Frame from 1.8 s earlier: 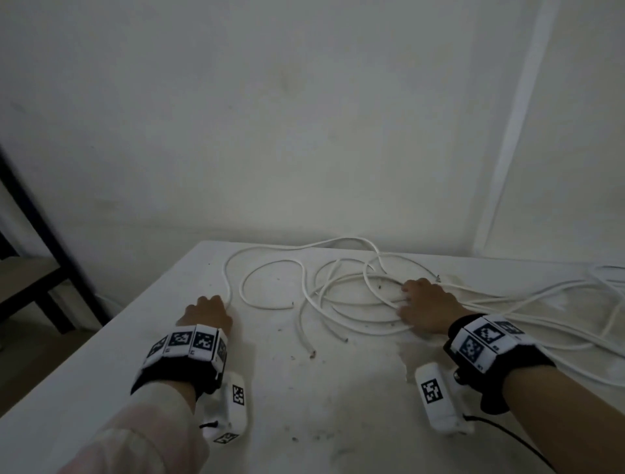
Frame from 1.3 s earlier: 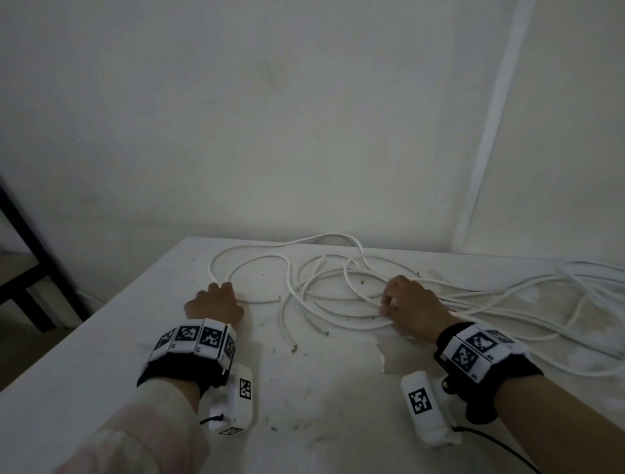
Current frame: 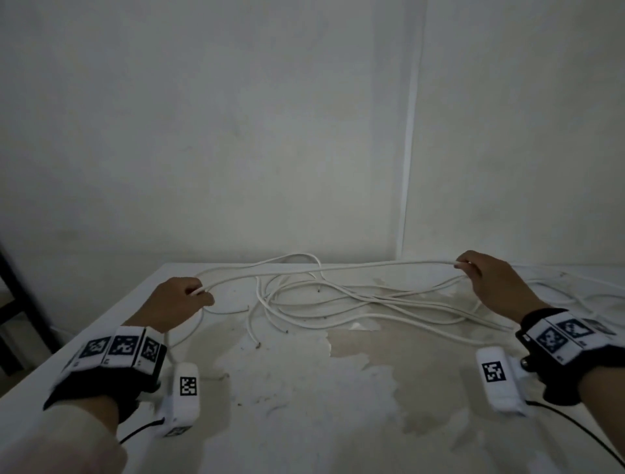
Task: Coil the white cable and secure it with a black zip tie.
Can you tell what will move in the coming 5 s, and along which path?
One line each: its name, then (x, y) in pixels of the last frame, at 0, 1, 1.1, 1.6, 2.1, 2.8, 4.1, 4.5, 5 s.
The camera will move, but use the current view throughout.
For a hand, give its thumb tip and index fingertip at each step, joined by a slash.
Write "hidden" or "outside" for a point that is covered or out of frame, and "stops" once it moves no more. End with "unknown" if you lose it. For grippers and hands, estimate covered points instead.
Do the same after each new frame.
white cable: (366, 265) (391, 259) (389, 249) (380, 268) (403, 244) (343, 248) (366, 301) (361, 305) (365, 299)
left hand: (209, 295)/(196, 307) (277, 249)/(285, 255) (294, 250)/(300, 251) (347, 253)/(359, 252) (280, 240)/(284, 262) (293, 227)/(302, 208) (343, 261)/(362, 284) (352, 265)/(344, 286) (358, 262)/(358, 274)
right hand: (458, 263)/(457, 273) (456, 277)/(445, 264) (426, 285)/(425, 253) (371, 251)/(362, 245) (433, 253)/(436, 263) (378, 297)/(363, 273) (363, 259)/(364, 277) (371, 261)/(373, 277) (375, 262)/(374, 277)

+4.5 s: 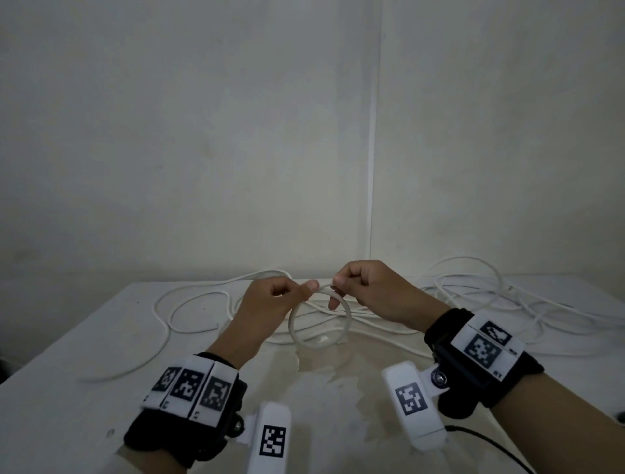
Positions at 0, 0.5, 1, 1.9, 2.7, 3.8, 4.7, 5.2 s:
white cable: (320, 317) (324, 311) (340, 307) (327, 305) (339, 312) (308, 276) (307, 275) (332, 310)
left hand: (314, 279)/(306, 300) (319, 277)/(319, 288) (298, 283)/(311, 296) (313, 284)/(307, 287) (322, 283)/(325, 309) (276, 255)/(276, 281) (291, 252)/(294, 274) (323, 277)/(330, 305)
right hand: (331, 275)/(332, 290) (335, 276)/(333, 291) (348, 271)/(345, 285) (342, 274)/(346, 287) (353, 278)/(356, 286) (383, 295)/(367, 298) (359, 305)/(349, 314) (322, 298)/(330, 286)

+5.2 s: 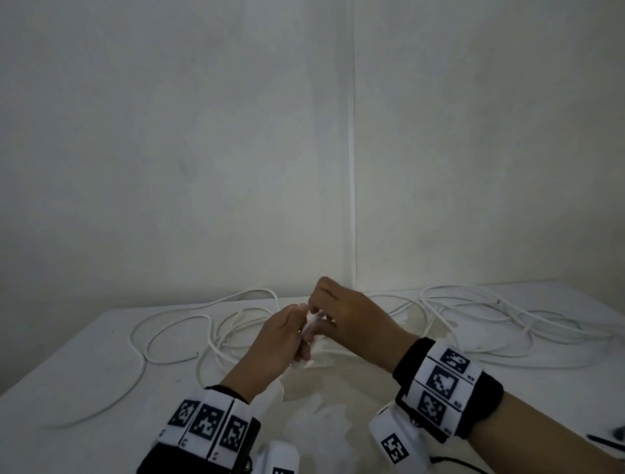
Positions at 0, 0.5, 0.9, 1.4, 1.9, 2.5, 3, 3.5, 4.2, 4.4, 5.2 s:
white cable: (312, 337) (312, 333) (309, 323) (310, 327) (316, 316) (251, 293) (235, 287) (265, 302) (320, 331) (324, 340) (321, 338)
left hand: (302, 301)/(310, 332) (301, 296)/(308, 330) (286, 300)/(297, 324) (289, 285)/(303, 317) (299, 281)/(300, 306) (217, 269)/(227, 287) (201, 260)/(212, 276) (250, 273)/(261, 293) (305, 286)/(316, 318) (303, 288)/(315, 327) (300, 293)/(307, 325)
right hand: (301, 324)/(309, 311) (313, 292)/(307, 299) (314, 275)/(318, 288) (314, 282)/(317, 296) (318, 274)/(316, 286) (356, 285)/(337, 273) (334, 328)/(329, 323) (282, 326)/(289, 331) (305, 291)/(304, 298) (307, 295)/(315, 321) (341, 295)/(346, 298)

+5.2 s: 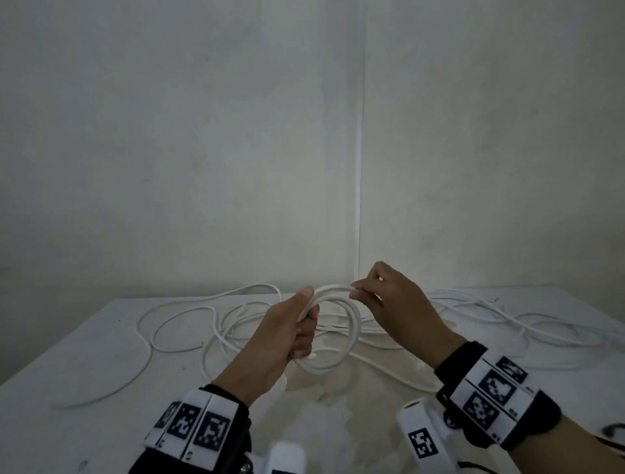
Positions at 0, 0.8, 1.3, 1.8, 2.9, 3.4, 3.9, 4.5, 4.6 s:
white cable: (327, 328) (334, 321) (328, 313) (337, 333) (330, 322) (340, 328) (333, 317) (347, 336) (349, 336)
left hand: (309, 285)/(314, 315) (310, 278)/(320, 309) (302, 273)/(315, 302) (323, 275)/(327, 319) (309, 274)/(306, 311) (316, 278)/(314, 314) (305, 274)/(314, 308) (333, 284)/(338, 320) (337, 287)/(330, 317)
right hand: (347, 289)/(351, 292) (334, 303)/(336, 311) (354, 274)/(329, 294) (331, 287)/(340, 311) (336, 302)/(333, 309) (355, 296)/(335, 311) (352, 292)/(339, 289) (349, 276)/(352, 307) (347, 275)/(346, 303)

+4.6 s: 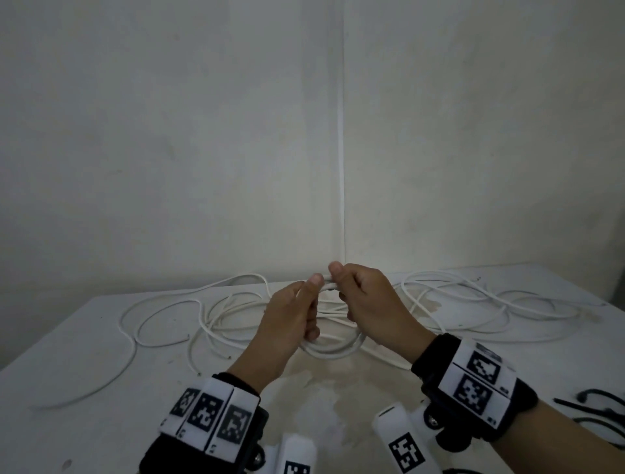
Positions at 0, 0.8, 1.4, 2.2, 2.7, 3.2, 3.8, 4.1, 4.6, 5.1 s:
white cable: (332, 321) (329, 317) (341, 334) (361, 320) (408, 337) (496, 384) (527, 396) (528, 395) (515, 379) (438, 360)
black zip tie: hidden hidden hidden hidden outside outside outside outside outside (515, 371)
left hand: (319, 272)/(313, 303) (307, 269)/(297, 305) (323, 281)/(324, 317) (350, 284)/(349, 307) (400, 302)/(398, 316) (485, 340)/(481, 360) (509, 353)/(503, 372) (510, 354)/(511, 374) (502, 338)/(498, 355) (422, 321)/(419, 344)
right hand: (328, 260)/(328, 288) (335, 277)/(318, 273) (331, 288)/(321, 286) (364, 279)/(358, 292) (410, 289)/(409, 308) (510, 332)/(492, 339) outside outside outside (486, 353)/(478, 344)

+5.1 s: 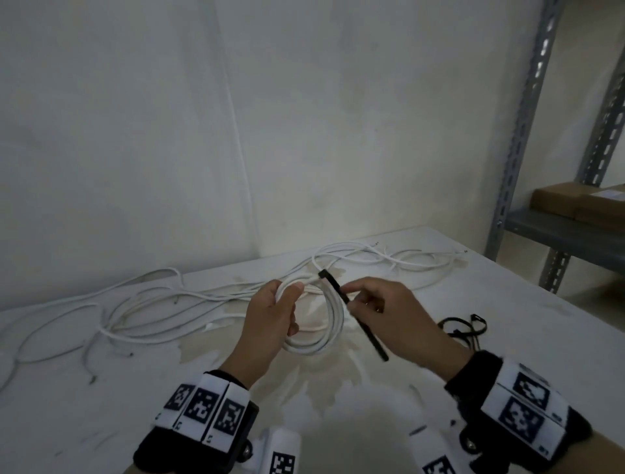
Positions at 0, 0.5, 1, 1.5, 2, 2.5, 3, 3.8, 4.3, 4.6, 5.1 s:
white cable: (310, 314) (255, 318) (247, 319) (250, 334) (250, 336) (250, 336) (245, 335) (238, 334) (252, 342) (256, 343) (254, 336)
black zip tie: (353, 309) (262, 316) (234, 306) (241, 303) (233, 303) (231, 305) (219, 293) (221, 305) (240, 309) (253, 285) (248, 270)
left hand: (298, 283)/(290, 303) (253, 289)/(241, 275) (233, 286)/(243, 276) (239, 295)/(247, 286) (228, 287)/(240, 300) (224, 285)/(243, 297) (225, 287)/(241, 298) (225, 285)/(239, 288) (247, 286)/(258, 296) (260, 289)/(266, 305) (257, 281)/(264, 289)
right hand: (347, 301)/(337, 294) (268, 312)/(279, 291) (250, 323)/(227, 321) (246, 294)/(248, 319) (240, 304)/(248, 329) (238, 307)/(244, 328) (225, 294)/(233, 317) (244, 282)/(248, 299) (244, 273)/(242, 288) (262, 240)/(261, 255) (254, 270)/(257, 280)

